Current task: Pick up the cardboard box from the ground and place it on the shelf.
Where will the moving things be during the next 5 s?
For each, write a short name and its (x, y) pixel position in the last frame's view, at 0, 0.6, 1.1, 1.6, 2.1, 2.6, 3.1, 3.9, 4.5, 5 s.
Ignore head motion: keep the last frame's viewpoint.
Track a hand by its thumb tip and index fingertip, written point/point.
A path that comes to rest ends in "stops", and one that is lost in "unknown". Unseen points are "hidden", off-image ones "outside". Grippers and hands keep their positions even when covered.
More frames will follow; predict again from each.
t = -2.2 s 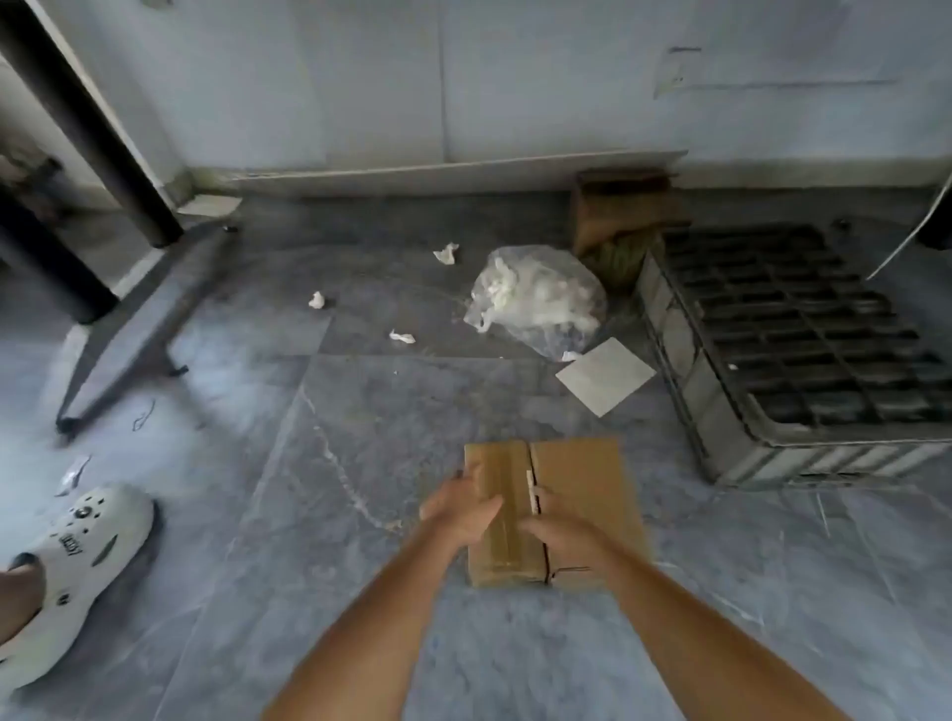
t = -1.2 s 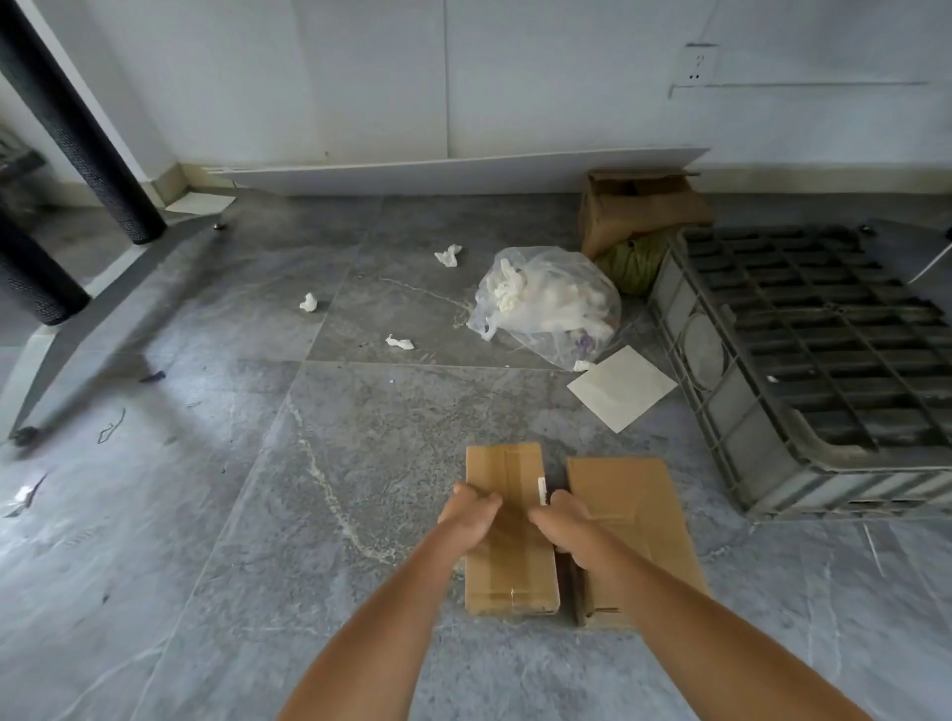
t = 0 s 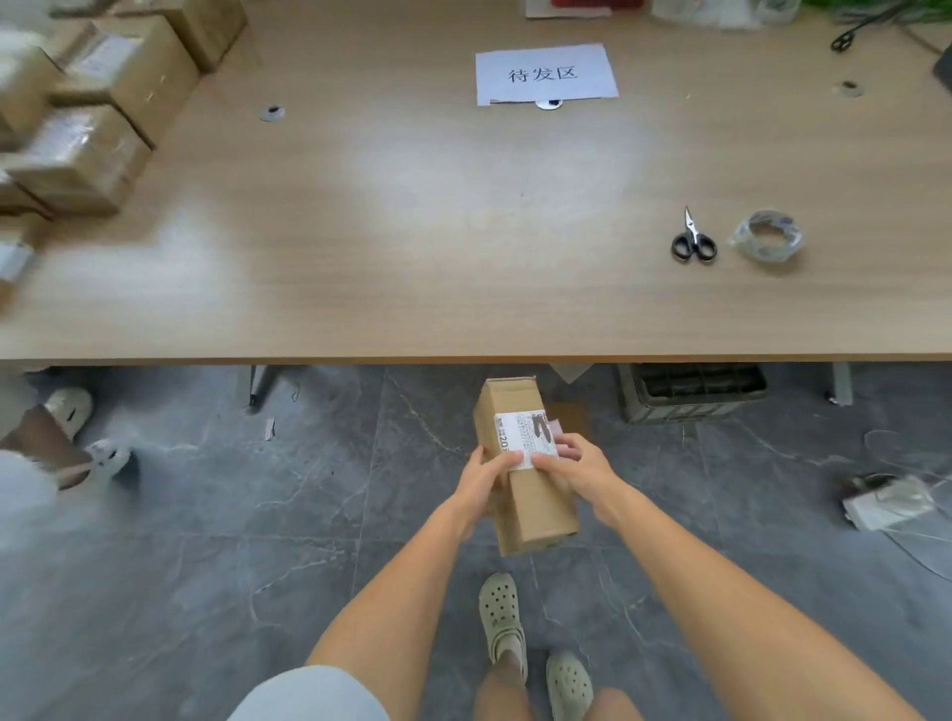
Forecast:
long narrow cardboard box with pink note: (525, 464) (547, 522) (356, 653) outside hidden hidden hidden hidden hidden hidden
left hand: (518, 455)/(509, 445) (485, 515)/(521, 502) (258, 665)/(282, 598) outside unknown
right hand: (532, 458)/(542, 445) (579, 504)/(626, 460) (427, 601)/(356, 632) outside unknown

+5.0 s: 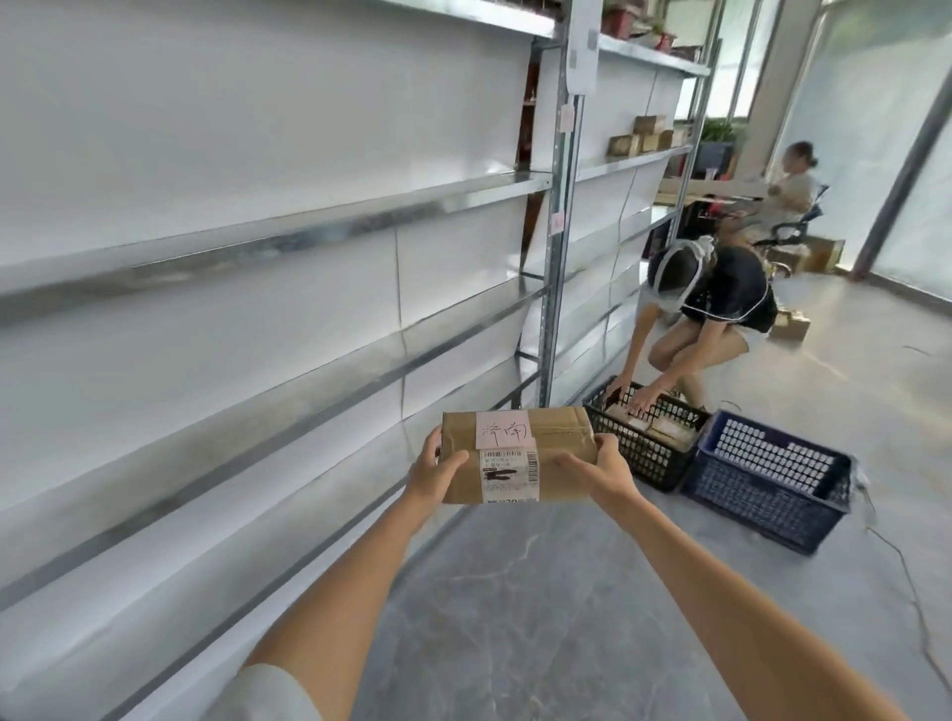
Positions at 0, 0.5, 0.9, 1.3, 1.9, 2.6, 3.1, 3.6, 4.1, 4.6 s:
long narrow cardboard box with pink note: (518, 455) (541, 360) (567, 302) (581, 260) (568, 203) (515, 166) (498, 176) stops
left hand: (466, 448)/(445, 425) (503, 345)/(489, 333) (541, 288)/(525, 281) (562, 248)/(547, 242) (560, 191)/(545, 186) (522, 150)/(502, 152) (513, 176)/(487, 163) (527, 175)/(503, 159) (558, 200)/(534, 184) (526, 245)/(496, 236)
right hand: (556, 456)/(582, 443) (572, 349)/(591, 342) (594, 289)/(608, 287) (610, 247)/(618, 244) (601, 188)/(602, 184) (552, 150)/(546, 145) (532, 167)/(528, 156) (549, 173)/(546, 156) (572, 195)/(561, 180) (535, 233)/(511, 219)

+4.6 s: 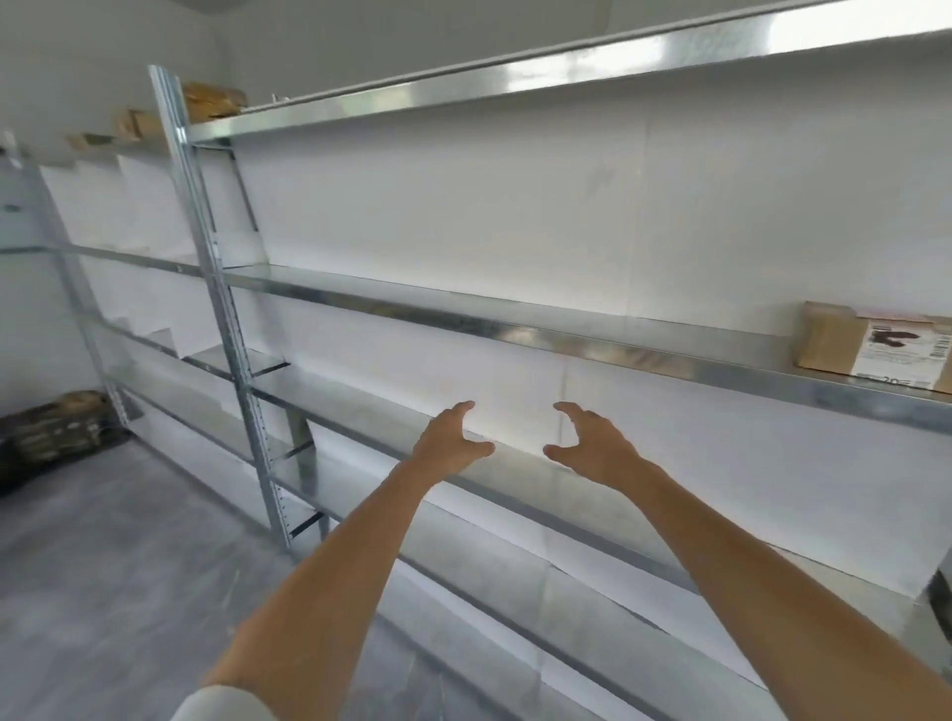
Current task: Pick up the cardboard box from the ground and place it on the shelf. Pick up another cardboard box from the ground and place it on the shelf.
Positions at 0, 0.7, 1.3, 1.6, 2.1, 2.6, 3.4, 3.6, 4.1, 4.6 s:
left hand: (493, 444)/(472, 402) (111, 478)/(88, 445) outside outside outside outside unknown
right hand: (542, 446)/(556, 404) (142, 457)/(162, 418) outside outside outside outside outside unknown

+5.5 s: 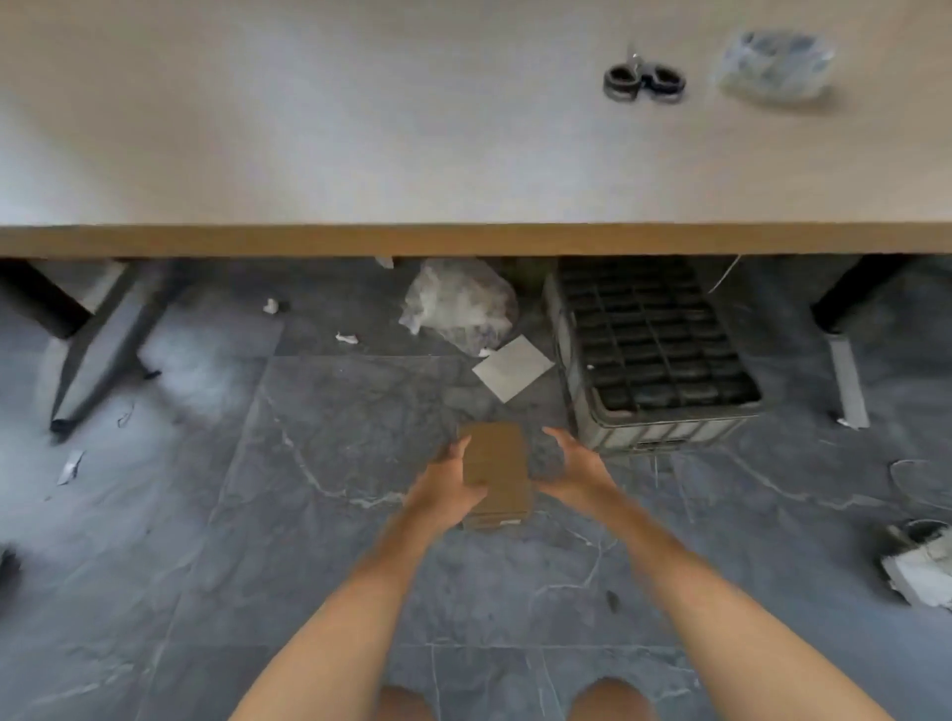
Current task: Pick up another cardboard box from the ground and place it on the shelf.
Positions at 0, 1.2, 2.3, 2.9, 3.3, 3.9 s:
wider cardboard box with pink note: (495, 474) (500, 467) outside hidden hidden hidden
left hand: (492, 483)/(466, 432) (493, 487)/(446, 440) unknown
right hand: (525, 481)/(545, 424) (515, 482)/(543, 461) unknown

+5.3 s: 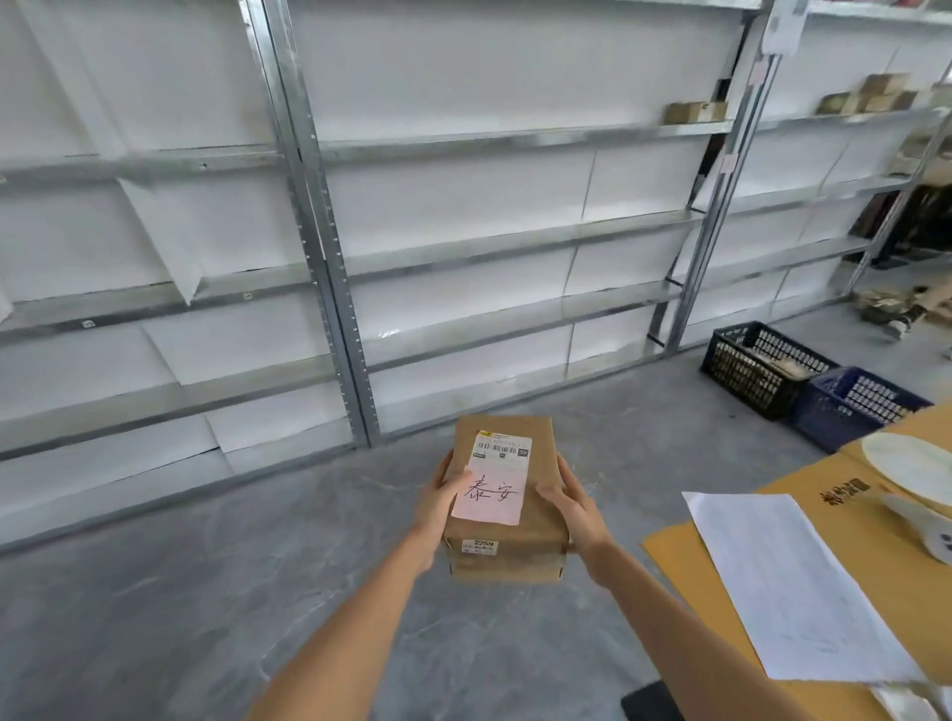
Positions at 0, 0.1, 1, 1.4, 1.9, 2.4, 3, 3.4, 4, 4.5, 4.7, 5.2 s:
wider cardboard box with pink note: (506, 497) (494, 450) (547, 287) (591, 263) (638, 236) (703, 226) (737, 203) (726, 202) (695, 197) (692, 193) (687, 192) (681, 197)
left hand: (476, 475)/(470, 452) (466, 431)/(458, 409) (532, 270)/(529, 265) (577, 245)/(577, 244) (626, 219)/(626, 217) (692, 210)/(692, 209) (727, 188)/(723, 189) (708, 184)/(703, 190) (674, 187)/(672, 195) (681, 190)/(673, 195) (680, 192)/(672, 194) (680, 198)/(665, 198)
right hand: (535, 485)/(546, 450) (519, 437)/(531, 412) (565, 278)/(574, 271) (607, 254)/(617, 250) (653, 230)/(664, 228) (718, 220)/(725, 220) (752, 197)/(756, 195) (739, 192)/(735, 193) (719, 182)/(708, 196) (705, 198)/(699, 189) (701, 200)/(696, 190) (694, 204)/(692, 198)

